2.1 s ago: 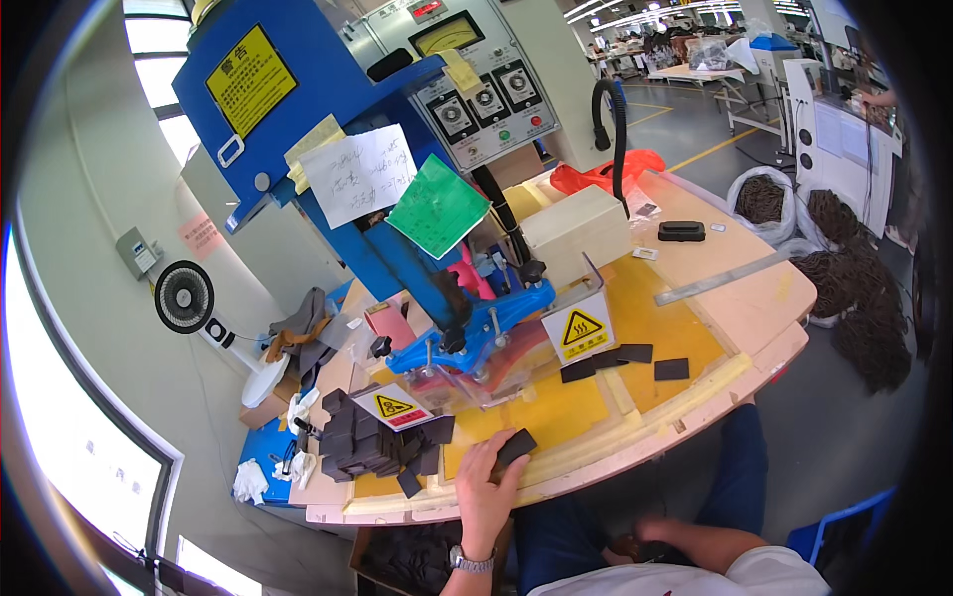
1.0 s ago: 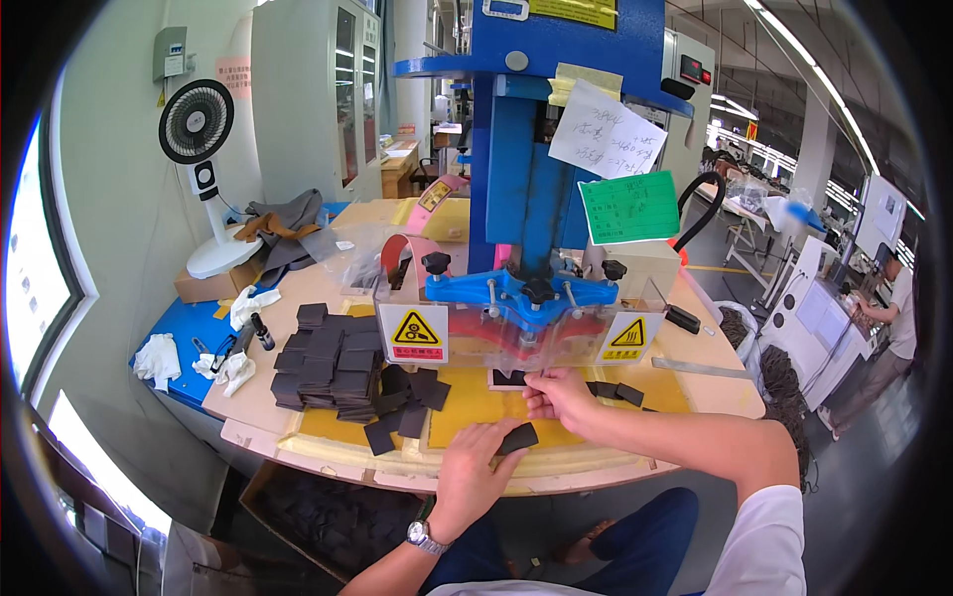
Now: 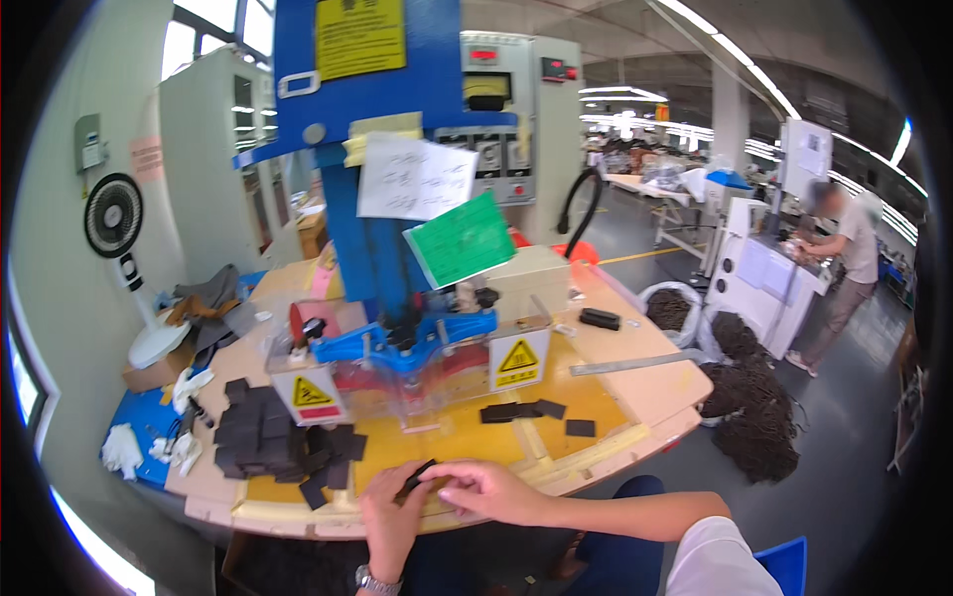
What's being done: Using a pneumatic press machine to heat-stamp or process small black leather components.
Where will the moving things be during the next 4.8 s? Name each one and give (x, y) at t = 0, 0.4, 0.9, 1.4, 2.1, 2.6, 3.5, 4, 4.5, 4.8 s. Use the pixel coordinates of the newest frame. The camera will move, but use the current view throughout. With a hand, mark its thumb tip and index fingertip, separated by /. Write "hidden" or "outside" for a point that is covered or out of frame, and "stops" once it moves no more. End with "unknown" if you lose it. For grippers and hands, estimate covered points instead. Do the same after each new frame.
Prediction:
small black leather rectangle: (417, 477) (424, 473) (422, 416) stops
left hand: (431, 487)/(421, 466) (435, 482)/(423, 458) (423, 480)/(423, 455) (405, 454)/(401, 430) (405, 444)/(407, 420) (413, 435)/(413, 411) (405, 451)/(416, 423) (403, 453)/(408, 425) (400, 456)/(403, 430) (403, 465)/(411, 436)
right hand: (440, 495)/(422, 477) (460, 490)/(444, 469) (426, 445)/(427, 415) (427, 445)/(434, 412) (438, 441)/(439, 400) (431, 433)/(434, 408) (443, 439)/(437, 422) (443, 439)/(444, 426) (444, 440)/(444, 429) (469, 561)/(453, 550)

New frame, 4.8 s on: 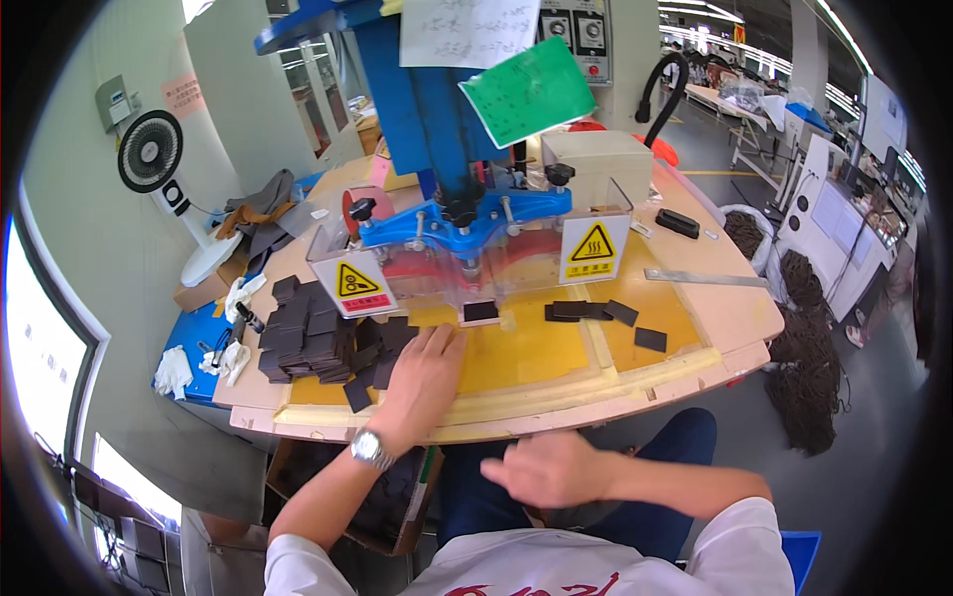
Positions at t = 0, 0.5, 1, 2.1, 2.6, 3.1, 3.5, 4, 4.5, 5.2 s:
left hand: (456, 363)/(467, 332) (521, 487)/(550, 469) (525, 431)/(543, 387) (528, 435)/(548, 384) (533, 435)/(550, 384) stops
right hand: (512, 478)/(498, 464) (555, 431)/(551, 416) (547, 527)/(550, 522) (530, 545)/(525, 542) (545, 544)/(543, 540) (553, 539)/(557, 529) (550, 500)/(549, 495) (543, 504)/(541, 498) (525, 511)/(524, 507) (524, 510)/(523, 507)

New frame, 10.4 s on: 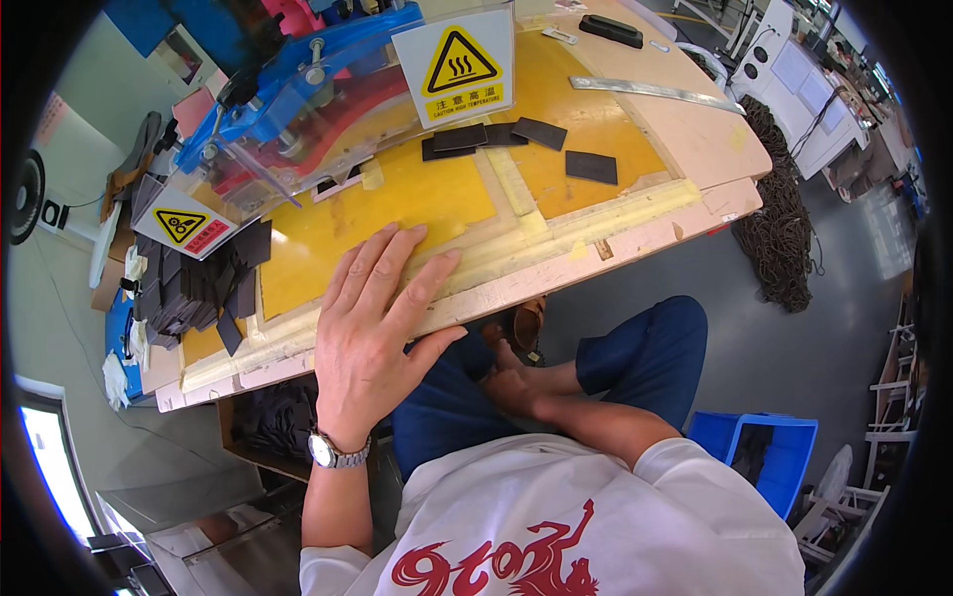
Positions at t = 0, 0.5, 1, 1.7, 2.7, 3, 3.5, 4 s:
small black leather rectangle: (332, 182) (332, 182) (332, 182) (332, 182) (469, 137) (460, 142) stops
small black leather rectangle: (229, 332) (229, 332) (229, 332) (229, 332) (237, 304) (258, 327) (342, 289) (360, 273)
right hand: (479, 386)/(484, 379) (478, 375)/(478, 372) (498, 372)/(503, 362) (380, 165)/(380, 171) (503, 124)/(502, 124) (394, 288)/(386, 257) (375, 286)/(384, 299) (381, 264)/(376, 256)

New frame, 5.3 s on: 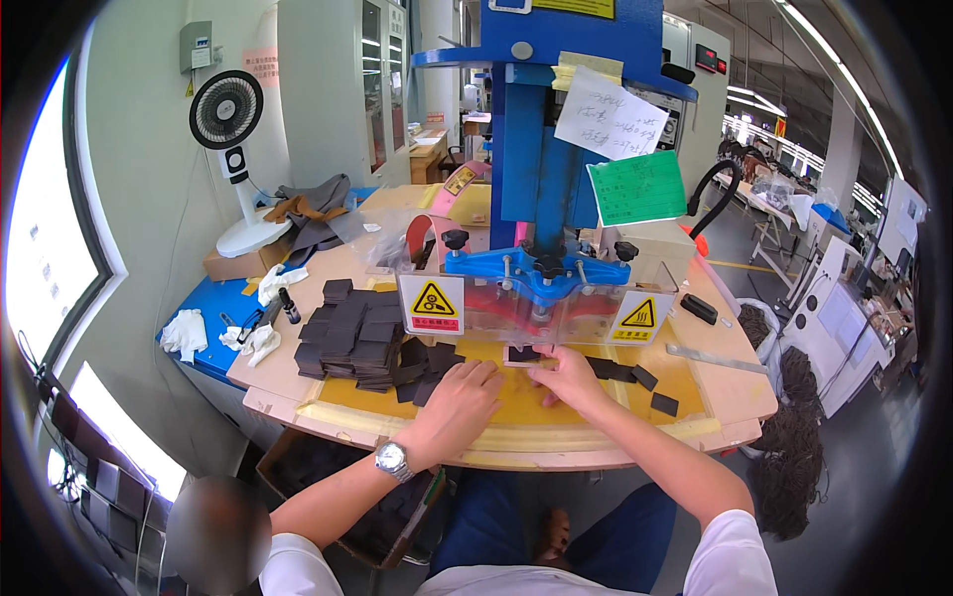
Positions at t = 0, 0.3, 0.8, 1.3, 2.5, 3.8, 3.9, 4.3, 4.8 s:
left hand: (495, 406)/(502, 381) (496, 376)/(505, 353) (502, 372)/(508, 349) (503, 372)/(512, 348) (495, 383)/(511, 355) (528, 535)/(538, 524) (473, 522)/(485, 515) (392, 499)/(378, 470) (392, 492)/(382, 481)
right hand: (528, 370)/(532, 348) (527, 378)/(535, 349) (534, 380)/(543, 349) (517, 373)/(529, 357) (537, 384)/(538, 360) (541, 551)/(546, 547) (539, 547)/(546, 543) (528, 554)/(536, 555) (537, 553)/(535, 553)

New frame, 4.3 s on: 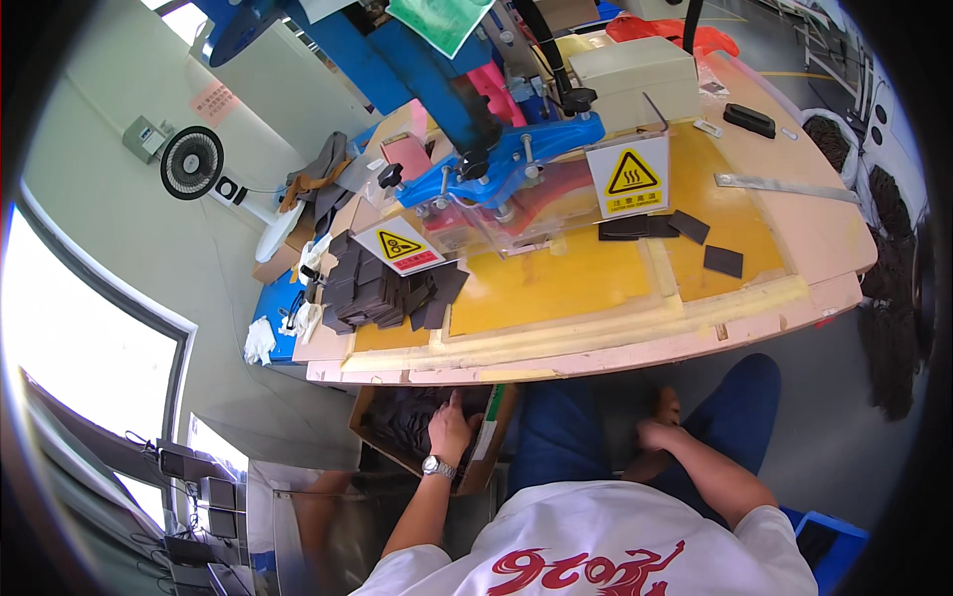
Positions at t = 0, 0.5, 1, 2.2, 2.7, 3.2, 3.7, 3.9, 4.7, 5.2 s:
small black leather rectangle: hidden hidden (413, 412) (555, 306) stops
left hand: (478, 417)/(458, 391) (475, 410)/(465, 401) (419, 413)/(412, 397) (549, 313)/(543, 305) (556, 314)/(549, 308) (556, 318)/(551, 309) (548, 316)/(544, 304) stops
right hand: (637, 444)/(647, 442) (642, 443)/(641, 443) (633, 447)/(639, 442) (653, 454)/(658, 447) (661, 455)/(663, 448) (647, 480)/(649, 475) (626, 482)/(627, 478) (633, 490)/(635, 488) (639, 479)/(639, 467) (689, 433)/(694, 422)

